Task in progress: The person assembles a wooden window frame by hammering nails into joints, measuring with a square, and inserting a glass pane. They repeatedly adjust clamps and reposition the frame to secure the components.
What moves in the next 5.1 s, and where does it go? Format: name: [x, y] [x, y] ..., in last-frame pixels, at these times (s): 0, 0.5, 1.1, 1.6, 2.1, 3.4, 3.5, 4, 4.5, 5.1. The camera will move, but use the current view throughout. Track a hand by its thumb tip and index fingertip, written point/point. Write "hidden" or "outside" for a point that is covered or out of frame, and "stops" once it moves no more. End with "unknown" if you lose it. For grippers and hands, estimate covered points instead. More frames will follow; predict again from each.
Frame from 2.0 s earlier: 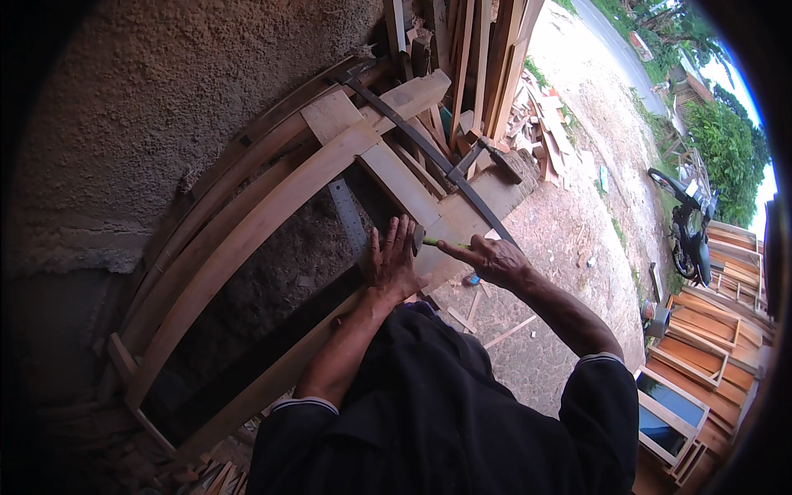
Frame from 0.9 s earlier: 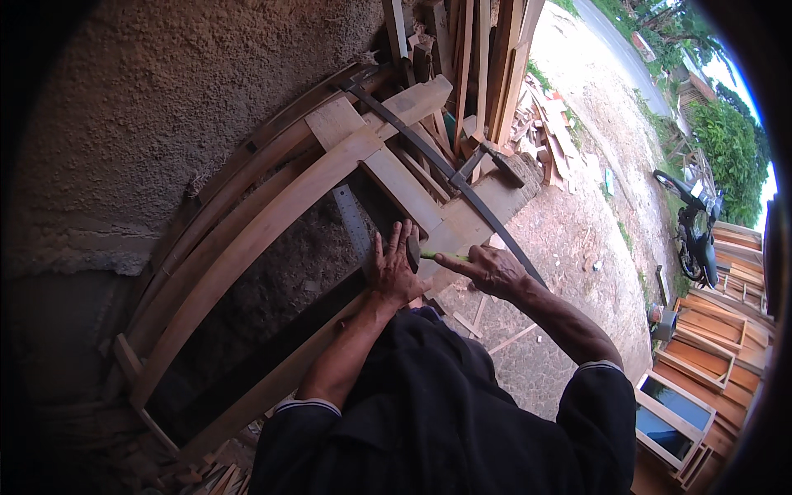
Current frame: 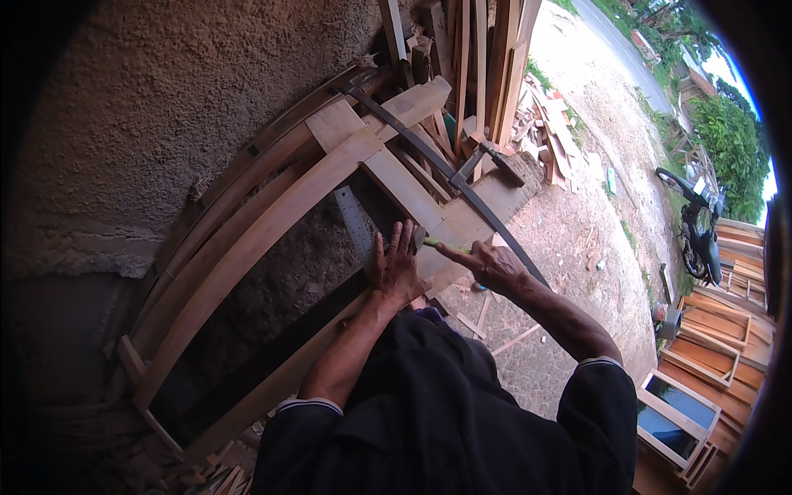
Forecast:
hammer with green handle: [445, 246] [474, 244] [416, 291] [467, 250] [468, 236] [417, 157] [429, 138] [450, 116] [435, 149] [457, 120]
metal try square with red handle: [359, 233] [359, 233] [369, 256] [424, 226] [428, 216] stops
left hand: [431, 279]/[415, 229] [425, 281]/[404, 236] [382, 328]/[380, 292] [433, 298]/[435, 262] [443, 284]/[443, 244] stops
right hand: [474, 257]/[440, 243] [461, 264]/[462, 257] [410, 308]/[405, 297] [452, 269]/[448, 261] [460, 253]/[452, 245] [427, 161]/[417, 149] [435, 146]/[428, 133] [439, 130]/[439, 117] [440, 159]/[432, 146] [445, 137]/[442, 127]

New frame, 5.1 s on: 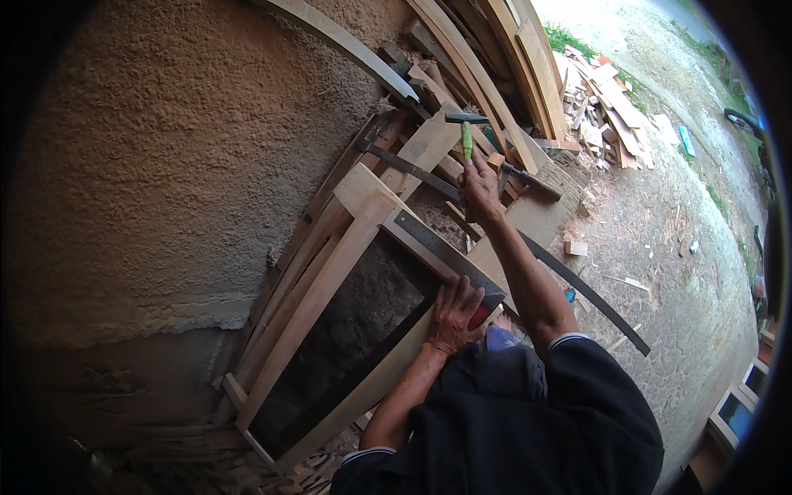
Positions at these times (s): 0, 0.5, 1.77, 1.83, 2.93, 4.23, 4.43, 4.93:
hammer with green handle: [468, 148] [455, 200] [480, 232] [481, 233] [486, 245] [496, 253] [515, 244] [569, 194]
right hand: [459, 171]/[457, 159] [461, 215]/[456, 194] [486, 251]/[483, 228] [489, 253]/[486, 230] [496, 264]/[489, 242] [497, 286]/[494, 267] [516, 267]/[530, 234] [567, 205]/[571, 182]

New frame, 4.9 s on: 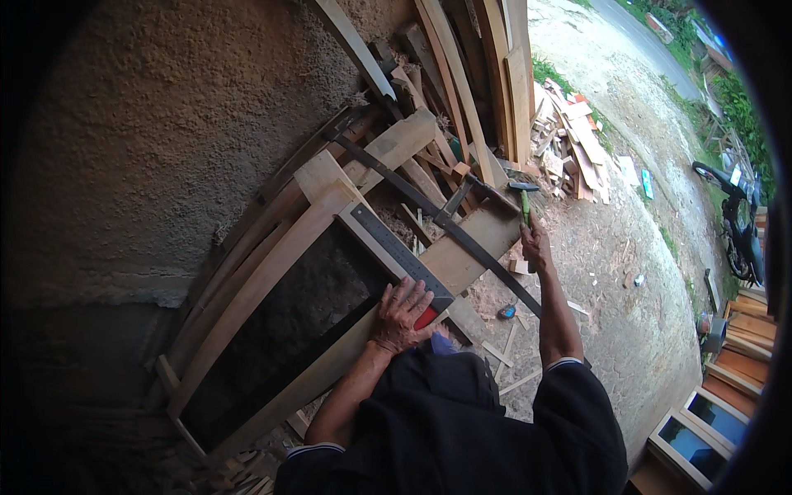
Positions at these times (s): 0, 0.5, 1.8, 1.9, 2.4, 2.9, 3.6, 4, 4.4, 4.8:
metal try square with red handle: [410, 260] [409, 260] [495, 200] [495, 200] [496, 197] [490, 202] stops
wooden window frame with glass pane: [297, 322] [297, 322] [297, 322] [297, 322] [297, 322] [300, 321] [319, 308] [335, 319] [346, 336] [377, 379]
left hand: [433, 327]/[429, 293] [435, 327]/[432, 293] [433, 319]/[421, 288] [431, 317]/[420, 289] [349, 371]/[330, 352] [261, 435]/[266, 447] unknown
right hand: [522, 223]/[529, 202] [524, 223]/[535, 205] [510, 233]/[511, 228] [508, 234]/[512, 225] [509, 234]/[518, 221] [426, 257]/[426, 240] [250, 293]/[271, 276] [244, 301]/[263, 293] [249, 385]/[268, 363] outside/[299, 474]

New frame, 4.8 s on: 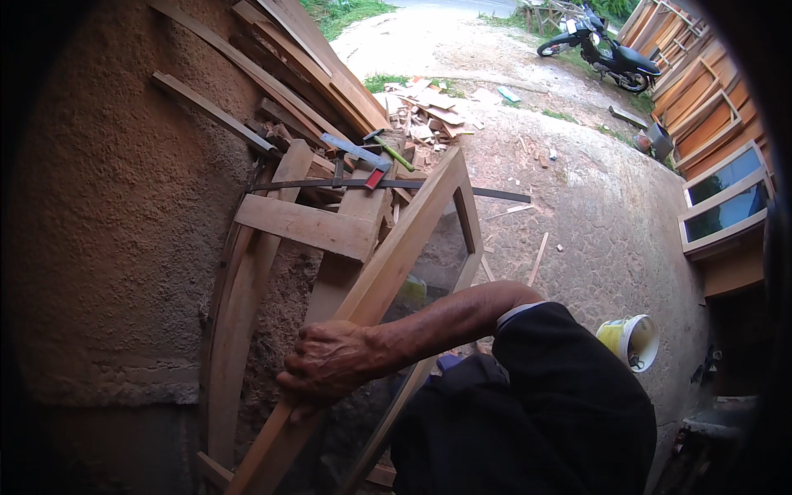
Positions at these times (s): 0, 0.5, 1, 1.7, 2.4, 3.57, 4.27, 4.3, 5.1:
wooden window frame with glass pane: [384, 346] [327, 436] [284, 437] [304, 448] [305, 454] [294, 435] [373, 308] [372, 305] [356, 281]
right hand: [301, 415]/[305, 374] [284, 444]/[286, 403] [329, 403]/[321, 368] [337, 411]/[328, 383] [324, 429]/[317, 394] [327, 410]/[326, 380] [460, 258]/[441, 266] [463, 259]/[442, 266] [463, 236]/[448, 230]

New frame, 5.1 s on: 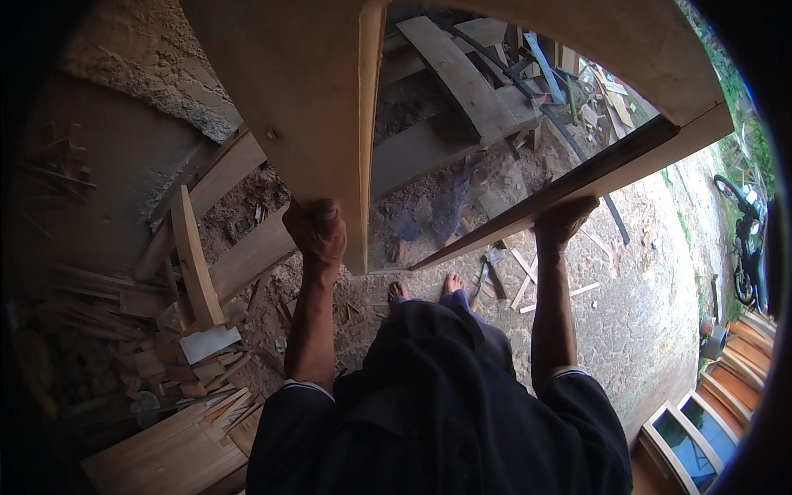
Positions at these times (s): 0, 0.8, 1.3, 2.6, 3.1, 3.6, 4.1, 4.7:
wooden window frame with glass pane: [464, 148] [457, 151] [440, 155] [467, 178] [482, 99] [384, 131] [356, 140] [371, 130]
left hand: [322, 199]/[324, 194] [330, 199]/[319, 184] [332, 193]/[321, 178] [376, 260]/[364, 249] [343, 229]/[321, 230] [243, 134]/[241, 160] [282, 113]/[271, 136] [294, 114]/[285, 137]
right hand: [581, 202]/[570, 188] [571, 200]/[540, 191] [549, 184]/[526, 189] [536, 214]/[520, 207] [541, 159]/[509, 151] [457, 173]/[433, 183] [415, 174]/[401, 195] [405, 167]/[391, 192]

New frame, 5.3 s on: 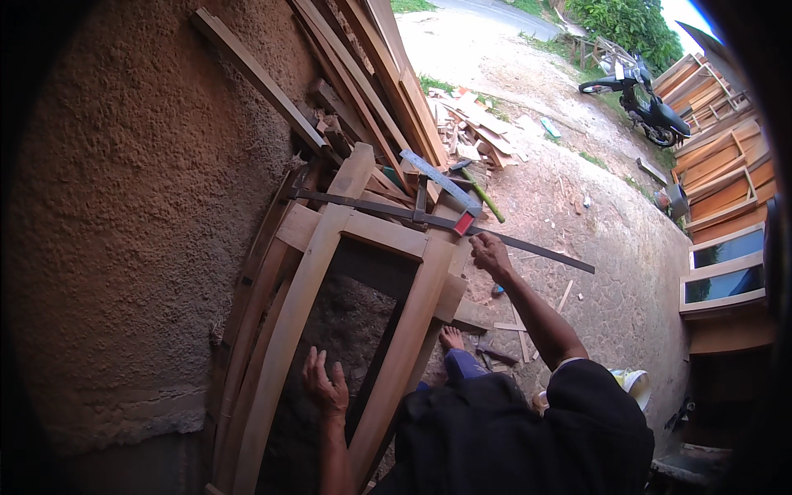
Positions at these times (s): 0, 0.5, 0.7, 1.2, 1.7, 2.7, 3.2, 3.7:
hammer with green handle: [481, 193] [481, 193] [481, 193] [481, 193] [481, 193] [481, 193] [476, 188] [455, 239]
metal try square with red handle: [448, 186] [443, 187] [452, 189] [425, 239] [415, 235] [423, 236] stops
left hand: [337, 364]/[323, 353] [434, 313]/[407, 287] [433, 316]/[406, 290] [464, 297]/[435, 262] [455, 296]/[440, 267] stops
right hand: [471, 236]/[471, 246] [457, 215]/[474, 206] [465, 207]/[467, 206] [454, 261]/[446, 256] [448, 267]/[440, 262] [468, 222]/[468, 213] [477, 200]/[478, 190] [467, 253]/[453, 242]

